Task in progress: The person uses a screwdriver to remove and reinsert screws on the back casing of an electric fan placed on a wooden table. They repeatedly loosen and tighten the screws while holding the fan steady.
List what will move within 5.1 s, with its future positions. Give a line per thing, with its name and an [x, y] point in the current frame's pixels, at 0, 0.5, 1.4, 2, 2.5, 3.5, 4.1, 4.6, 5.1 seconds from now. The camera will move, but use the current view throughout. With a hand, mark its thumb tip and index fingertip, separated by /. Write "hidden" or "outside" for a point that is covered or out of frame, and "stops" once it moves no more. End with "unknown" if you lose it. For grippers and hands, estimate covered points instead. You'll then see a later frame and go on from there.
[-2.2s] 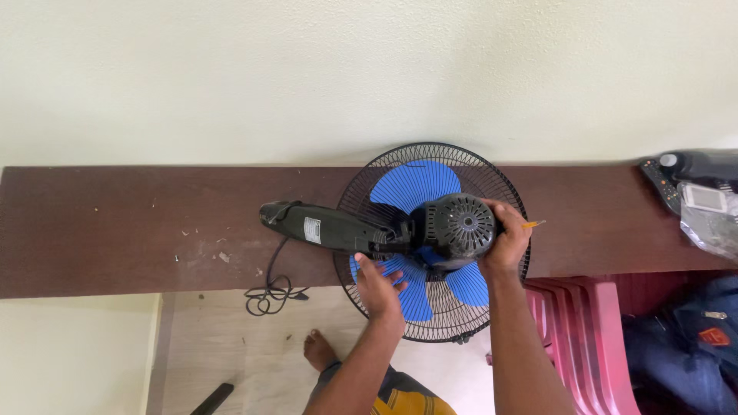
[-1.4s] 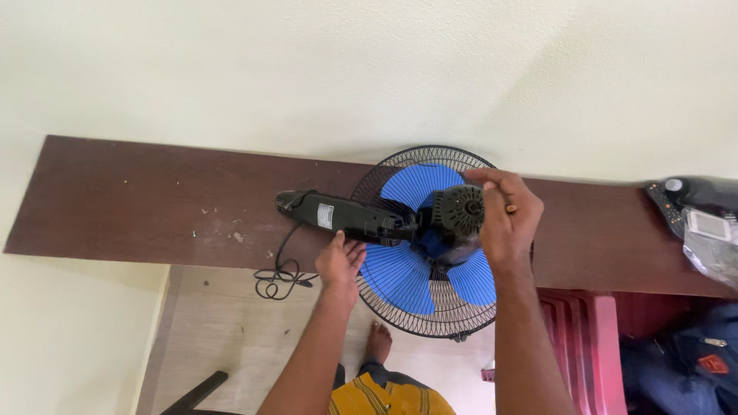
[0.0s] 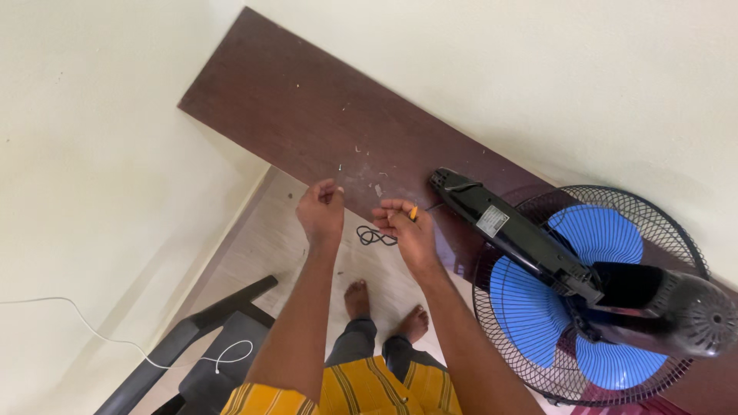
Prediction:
black electric fan with blue blades: [580, 284] [580, 284] [580, 284] [580, 284] [602, 305] [629, 305] [628, 311] [633, 309] [634, 310]
green and yellow screwdriver: [413, 214] [409, 212] [497, 209] [618, 251] [605, 252] [596, 291] [609, 265] [622, 252] [623, 253]
small silver screw: [339, 168] [343, 164] [471, 199] hidden hidden hidden hidden [584, 254] [580, 254]
left hand: [340, 189]/[333, 182] [344, 165]/[337, 165] [469, 203]/[469, 197] [506, 234]/[491, 238] [503, 213]/[510, 231] [553, 238]/[532, 240] [555, 245]/[530, 243] stops
right hand: [393, 215]/[383, 204] [390, 210]/[380, 200] [473, 200]/[470, 208] [582, 239]/[592, 252] [575, 251]/[583, 248] [571, 283]/[583, 274] [595, 261]/[604, 252] stops

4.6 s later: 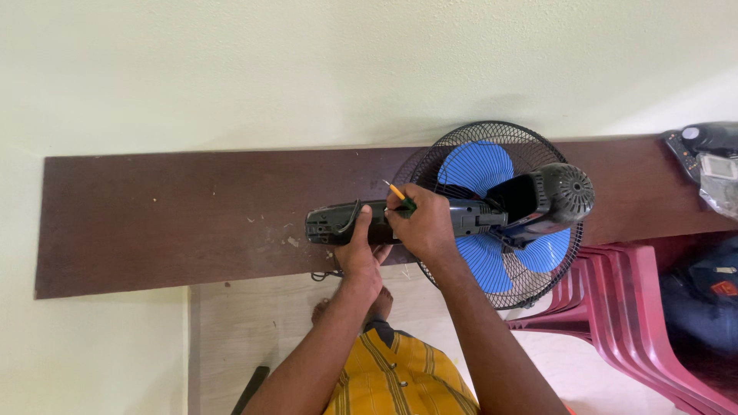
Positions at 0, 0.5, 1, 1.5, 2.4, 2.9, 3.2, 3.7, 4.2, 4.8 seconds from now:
right hand: [387, 213]/[393, 201] [389, 212]/[393, 201] [390, 214]/[394, 202] [412, 194]/[398, 189] [396, 197]/[403, 196] stops

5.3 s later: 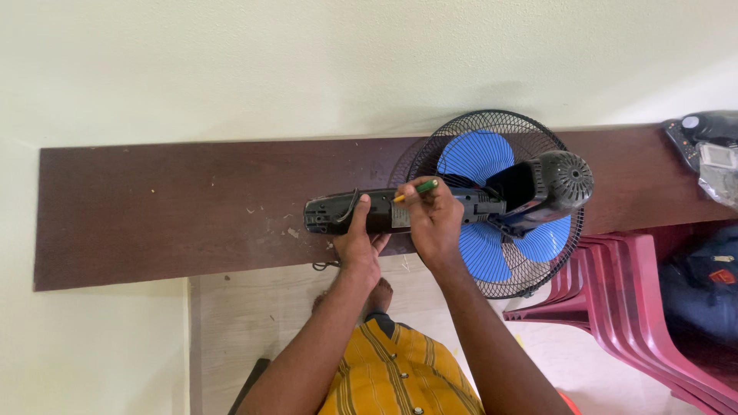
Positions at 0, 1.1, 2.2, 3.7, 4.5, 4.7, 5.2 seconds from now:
black electric fan with blue blades: [474, 205] [478, 200] [554, 267] stops
green and yellow screwdriver: [414, 191] [415, 202] [294, 262] [270, 288] [285, 267] stops
left hand: [366, 202]/[359, 209] [361, 202]/[368, 205] [217, 280]/[220, 275] [250, 310]/[249, 309] [268, 308]/[265, 306] [265, 307]/[264, 306] [266, 313]/[264, 312]
right hand: [407, 186]/[407, 186] [405, 198]/[401, 192] [282, 250]/[273, 253] [264, 294]/[267, 297] [286, 273]/[287, 273] [285, 272]/[289, 269] [288, 272]/[290, 268]

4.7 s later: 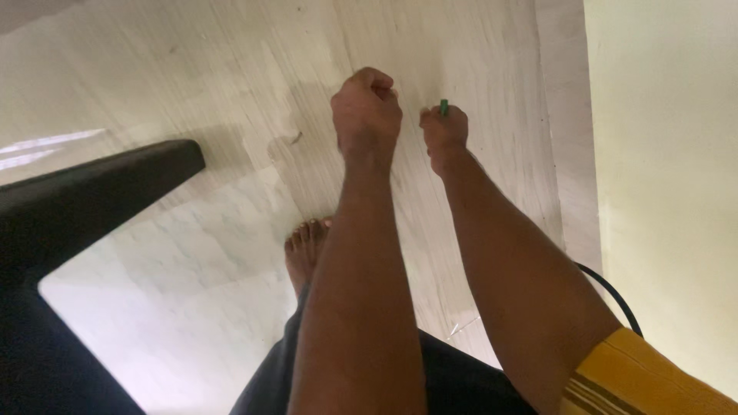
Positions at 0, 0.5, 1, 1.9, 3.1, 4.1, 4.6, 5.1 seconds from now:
green and yellow screwdriver: [444, 111] [422, 108] [425, 122] hidden outside outside outside outside
left hand: [388, 95]/[389, 88] [377, 102]/[374, 93] [398, 129]/[404, 107] unknown
right hand: [423, 114]/[428, 121] [418, 118]/[425, 121] [402, 120]/[392, 119] unknown

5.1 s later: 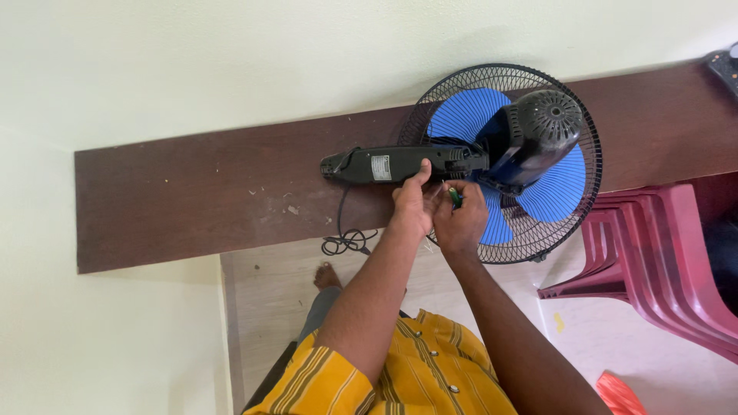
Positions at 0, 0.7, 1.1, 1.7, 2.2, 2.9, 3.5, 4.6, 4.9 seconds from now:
green and yellow screwdriver: [454, 197] [478, 196] [474, 193] [482, 187] [491, 183] [478, 184] [474, 185] [470, 175] [476, 179]
small silver screw: [444, 184] [453, 186] [459, 179] [462, 178] [458, 176] [457, 173] hidden hidden hidden
left hand: [426, 162]/[428, 170] [449, 162]/[446, 166] [447, 161]/[443, 167] [447, 159]/[446, 164] [446, 161]/[442, 164] [443, 157]/[441, 162] [442, 158]/[443, 166] [401, 162]/[427, 161] [396, 168]/[413, 169]
right hand: [446, 189]/[450, 188] [470, 183]/[473, 186] [464, 181]/[469, 182] [467, 178]/[470, 178] [481, 177]/[473, 183] [473, 179]/[475, 175] [465, 179]/[471, 175] [445, 176]/[475, 166] [449, 176]/[477, 170]

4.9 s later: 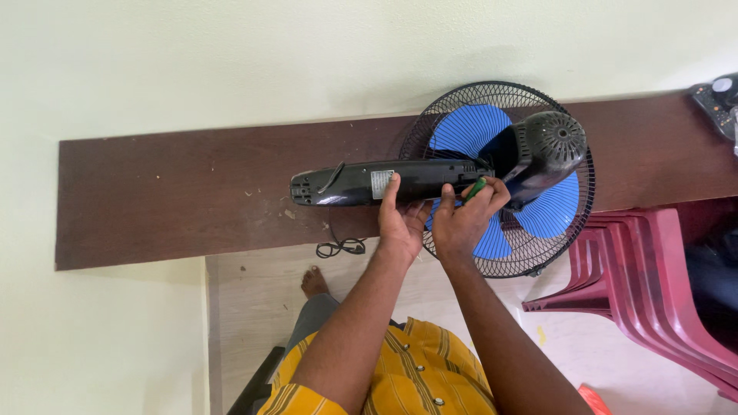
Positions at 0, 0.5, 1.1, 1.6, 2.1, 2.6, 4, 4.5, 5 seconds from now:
green and yellow screwdriver: [472, 193] [407, 169] [386, 168] [376, 172] [380, 171] [380, 170] [374, 175] [378, 185] [568, 139]
left hand: [392, 177]/[408, 179] [367, 175]/[389, 174] [356, 178]/[380, 178] [355, 179]/[379, 178] [357, 178]/[373, 179] [357, 178]/[374, 179] [360, 176]/[381, 178] [361, 186]/[385, 186] [354, 182]/[368, 190]
right hand: [445, 188]/[473, 184] [409, 160]/[406, 165] [387, 167]/[385, 162] [377, 174]/[373, 167] [380, 172]/[377, 164] [380, 171]/[378, 164] [376, 174]/[374, 169] [370, 184]/[372, 176] [522, 133]/[568, 132]

